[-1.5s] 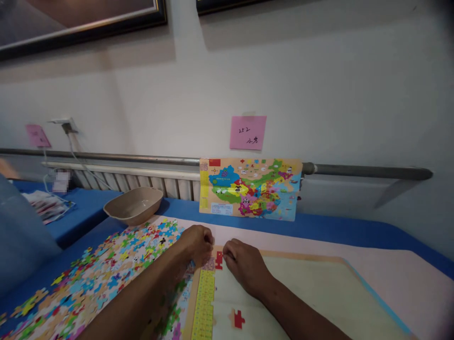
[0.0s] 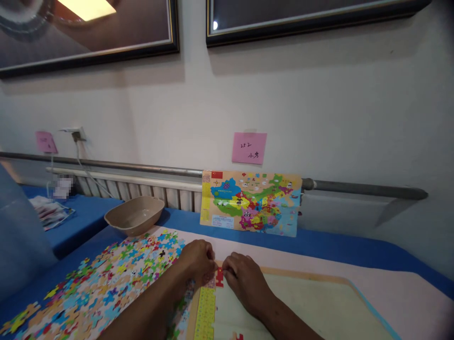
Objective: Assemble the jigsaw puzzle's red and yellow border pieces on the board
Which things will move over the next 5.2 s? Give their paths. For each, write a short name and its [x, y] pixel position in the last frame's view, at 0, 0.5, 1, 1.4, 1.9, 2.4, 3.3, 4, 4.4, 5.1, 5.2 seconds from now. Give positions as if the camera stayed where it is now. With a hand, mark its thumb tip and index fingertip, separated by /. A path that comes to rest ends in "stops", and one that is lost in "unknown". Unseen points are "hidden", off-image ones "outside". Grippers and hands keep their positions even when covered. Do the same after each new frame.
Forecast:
left hand: [210, 266]/[211, 262] [210, 268]/[210, 262] [211, 268]/[209, 262] [211, 268]/[210, 262] [210, 278]/[208, 266] [209, 279]/[208, 266] [211, 272]/[209, 268] stops
right hand: [230, 271]/[225, 274] [229, 270]/[225, 274] [225, 286]/[225, 286] [224, 286]/[225, 290] [225, 285]/[224, 289] [224, 284]/[225, 289] [225, 283]/[226, 288] [228, 283]/[227, 288] [227, 274]/[226, 281] [234, 264]/[234, 272] [235, 264]/[234, 271]

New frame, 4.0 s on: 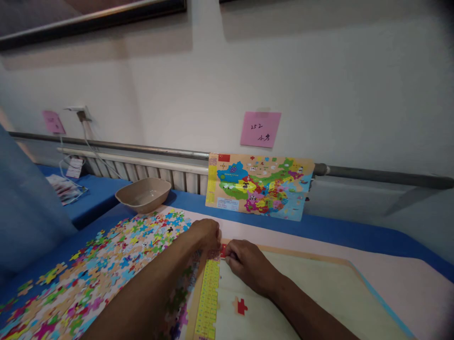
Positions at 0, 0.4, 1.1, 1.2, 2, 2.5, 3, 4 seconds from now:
red jigsaw piece: [224, 254] hidden hidden hidden [235, 255] [237, 256] [238, 255] [242, 252]
red and tan jigsaw piece: [240, 306] [240, 306] [240, 306] [240, 306] [240, 306] [240, 306] [240, 306] [238, 284]
right hand: [232, 258]/[231, 262] [231, 250]/[230, 256] [238, 242]/[238, 249] [239, 242]/[238, 248] [240, 259]/[239, 261] [246, 260]/[242, 261] [246, 259]/[240, 256] [248, 284]/[242, 283]

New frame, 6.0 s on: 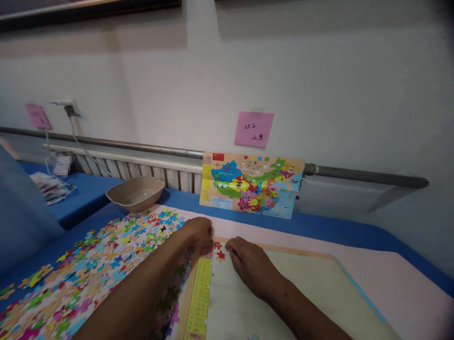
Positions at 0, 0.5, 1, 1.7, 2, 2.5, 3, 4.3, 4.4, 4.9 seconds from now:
right hand: [234, 251]/[228, 253] [230, 259]/[228, 260] [229, 260]/[224, 260] [225, 262]/[227, 259] [229, 258]/[229, 257] [238, 254]/[233, 254] [246, 253]/[240, 255] [233, 259]/[230, 256] [230, 261]/[229, 259] [239, 246]/[236, 252]

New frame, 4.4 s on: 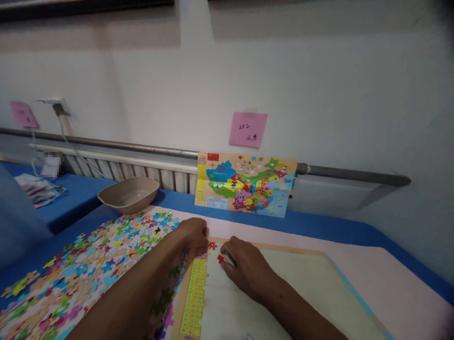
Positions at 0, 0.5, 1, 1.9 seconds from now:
right hand: [225, 261]/[224, 259] [234, 246]/[231, 252] [227, 258]/[225, 258] [232, 258]/[227, 264]

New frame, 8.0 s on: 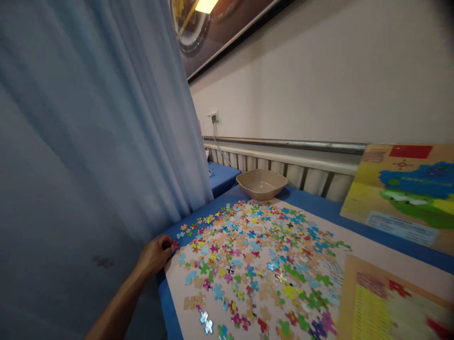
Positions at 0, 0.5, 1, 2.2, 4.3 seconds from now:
small red jigsaw piece: [175, 246] [174, 242] [218, 270] outside hidden
left hand: [172, 246]/[173, 244] [172, 241]/[170, 242] [220, 271]/[215, 267] outside [278, 213]/[282, 216]

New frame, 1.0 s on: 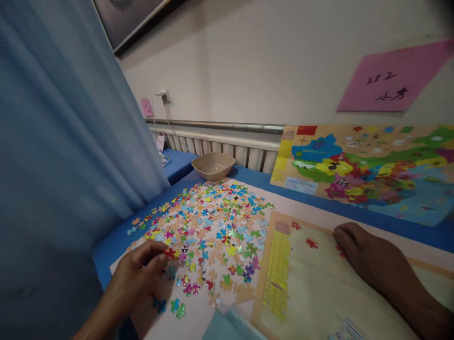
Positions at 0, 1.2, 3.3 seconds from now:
small red jigsaw piece: [170, 252] [322, 324] hidden
left hand: [169, 253]/[167, 251] [317, 312]/[316, 317] [228, 190]/[231, 191]

